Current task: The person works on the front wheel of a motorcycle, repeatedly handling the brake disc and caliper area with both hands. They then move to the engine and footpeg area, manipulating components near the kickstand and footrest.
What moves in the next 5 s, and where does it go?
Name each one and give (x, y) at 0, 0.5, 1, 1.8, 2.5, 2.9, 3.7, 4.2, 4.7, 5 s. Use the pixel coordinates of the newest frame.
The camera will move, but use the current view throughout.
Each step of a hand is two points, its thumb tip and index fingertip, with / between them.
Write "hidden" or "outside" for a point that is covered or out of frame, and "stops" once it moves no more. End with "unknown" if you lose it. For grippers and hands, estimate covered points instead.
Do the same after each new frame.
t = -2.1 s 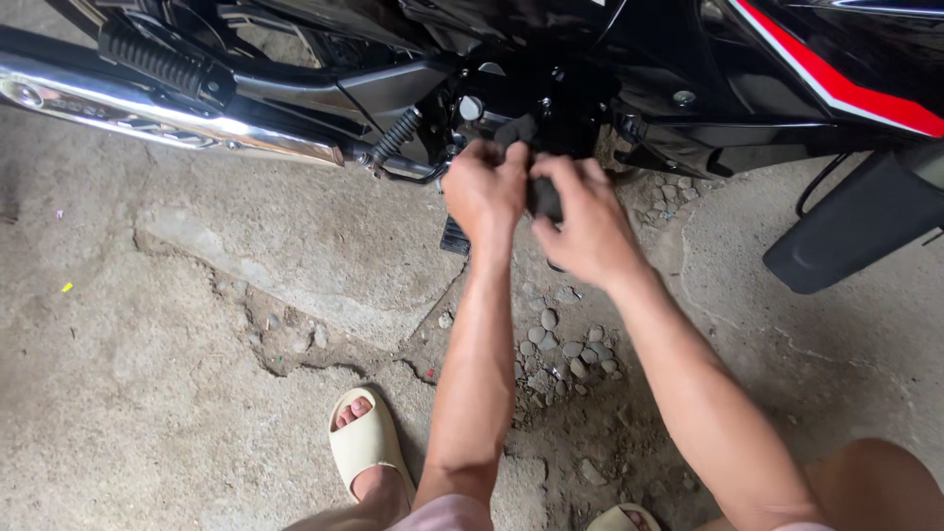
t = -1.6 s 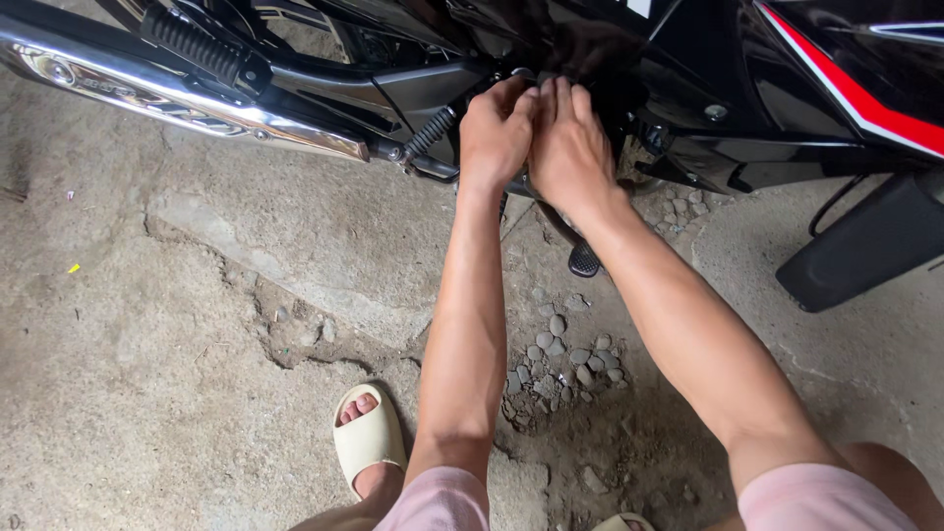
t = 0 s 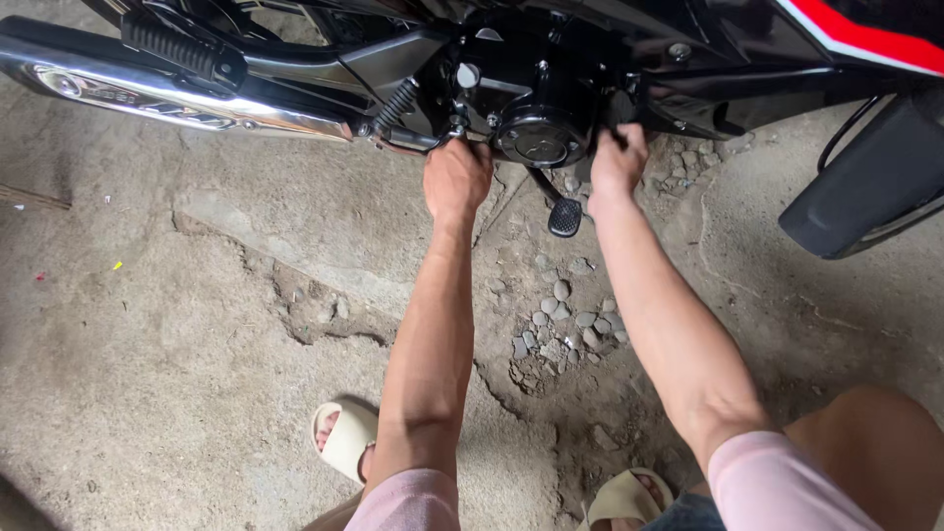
dark gray cleaning cloth: (619, 114) (476, 116) (504, 160) (472, 106) (456, 113) (494, 84) (461, 54) (476, 55) (470, 77) (450, 44)
left hand: (481, 141)/(463, 156) (481, 140)/(464, 153) (474, 143)/(461, 158) (479, 142)/(458, 156) (476, 140)/(465, 157) (476, 137)/(465, 152) (499, 163)/(476, 145) (502, 192)/(490, 162) (503, 201)/(488, 173) (501, 187)/(487, 156)
right hand: (602, 128)/(606, 124) (513, 137)/(502, 123) (535, 176)/(529, 171) (505, 124)/(498, 114) (479, 123)/(476, 117) (524, 86)/(527, 82) (462, 50)/(468, 46) (458, 97)/(466, 53) (479, 117)/(461, 59) (477, 140)/(445, 70)

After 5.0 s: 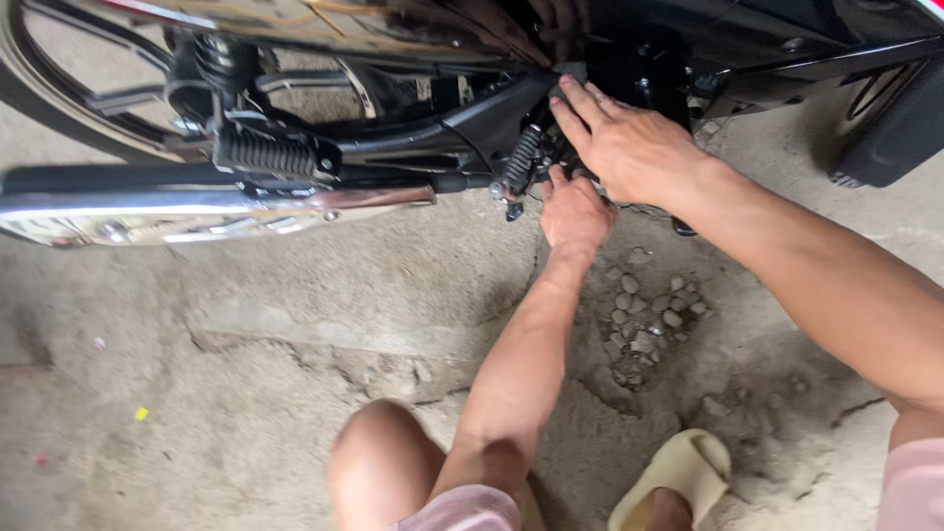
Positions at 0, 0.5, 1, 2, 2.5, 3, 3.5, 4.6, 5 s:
dark gray cleaning cloth: (572, 80) (579, 141) (584, 195) (568, 141) (572, 183) (560, 193) (579, 205) (569, 159) hidden
left hand: (615, 208)/(586, 181) (605, 196)/(571, 166) (554, 219)/(543, 201) (594, 196)/(558, 149) (544, 222)/(568, 188) (546, 215)/(554, 193) (565, 236)/(585, 195) (587, 194)/(536, 151) (568, 150)/(550, 100)
right hand: (614, 169)/(570, 107) (540, 142)/(536, 108) (649, 216)/(589, 200) (649, 187)/(640, 169) (638, 188)/(628, 162) (623, 209)/(603, 179) (638, 194)/(624, 167) (660, 146)/(658, 121) (635, 170)/(633, 137)

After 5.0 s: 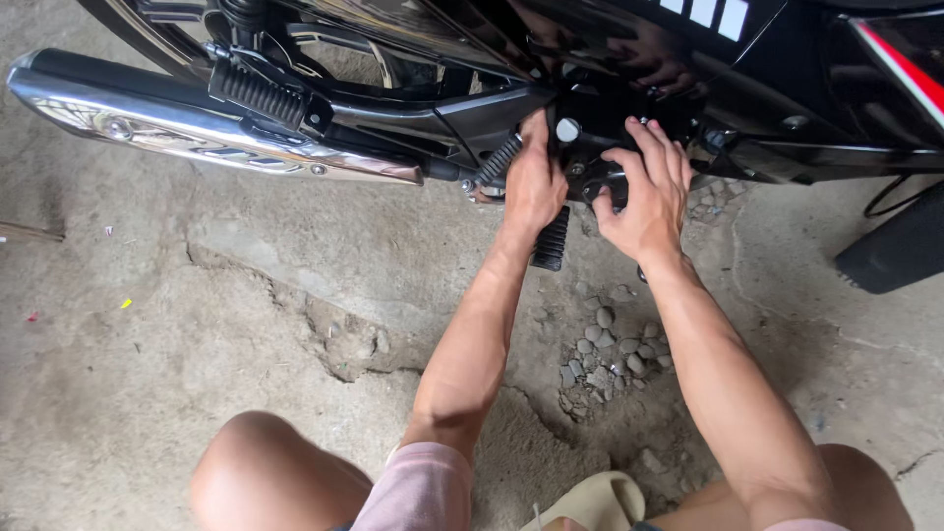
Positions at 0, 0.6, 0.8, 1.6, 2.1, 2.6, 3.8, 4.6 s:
dark gray cleaning cloth: hidden hidden hidden (533, 183) hidden hidden (535, 187) (529, 207)
left hand: (550, 159)/(540, 108) (554, 194)/(526, 122) (555, 184)/(540, 113) (547, 231)/(517, 192) (568, 200)/(545, 176) (606, 191)/(576, 180) (500, 224)/(521, 177) (521, 212)/(516, 197)
right hand: (603, 192)/(606, 159) (602, 193)/(606, 159) (600, 194)/(606, 160) (597, 200)/(605, 165) (600, 201)/(606, 169) (639, 203)/(660, 154) (637, 202)/(663, 185) (571, 197)/(569, 200)

